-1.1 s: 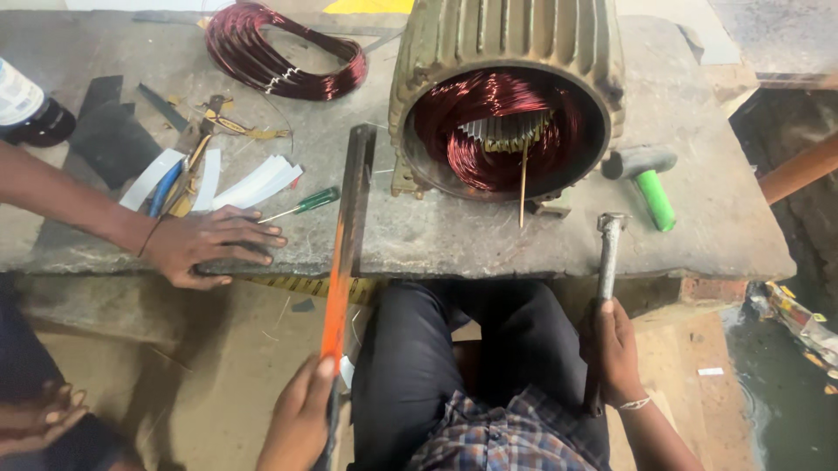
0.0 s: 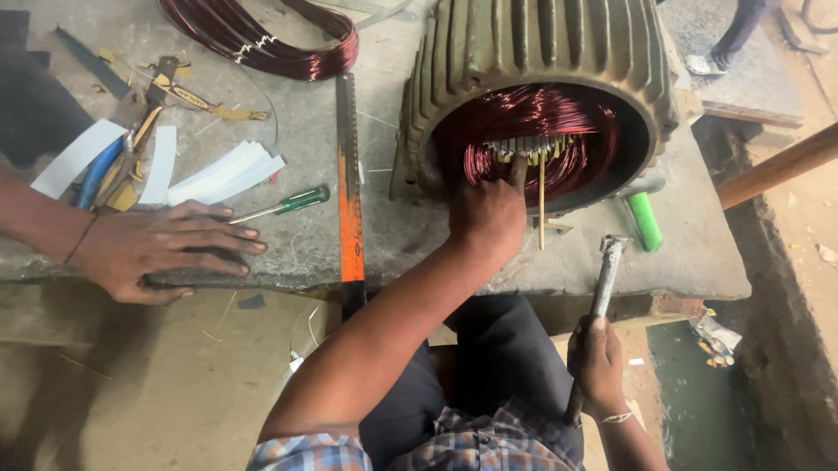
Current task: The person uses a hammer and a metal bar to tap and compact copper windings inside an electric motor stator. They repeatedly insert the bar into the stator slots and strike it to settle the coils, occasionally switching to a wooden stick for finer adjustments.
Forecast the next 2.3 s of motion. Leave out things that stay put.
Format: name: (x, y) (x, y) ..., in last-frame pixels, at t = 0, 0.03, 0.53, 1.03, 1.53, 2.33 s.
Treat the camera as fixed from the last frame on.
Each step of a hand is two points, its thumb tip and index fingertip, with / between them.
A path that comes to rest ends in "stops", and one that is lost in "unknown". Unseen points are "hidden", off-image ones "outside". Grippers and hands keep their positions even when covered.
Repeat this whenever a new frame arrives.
metal-handled hammer: (596, 318) (596, 318) (601, 318) (603, 313) (612, 316) (616, 320)
left hand: (500, 203)/(514, 152) (501, 202)/(515, 151) (508, 203)/(524, 152) (529, 191)/(538, 143) (549, 277)/(536, 203) (616, 187)/(585, 161)
right hand: (600, 320)/(579, 334) (601, 320)/(580, 334) (604, 317)/(584, 332) (606, 311)/(586, 326) (616, 311)/(595, 332) (622, 312)/(600, 337)

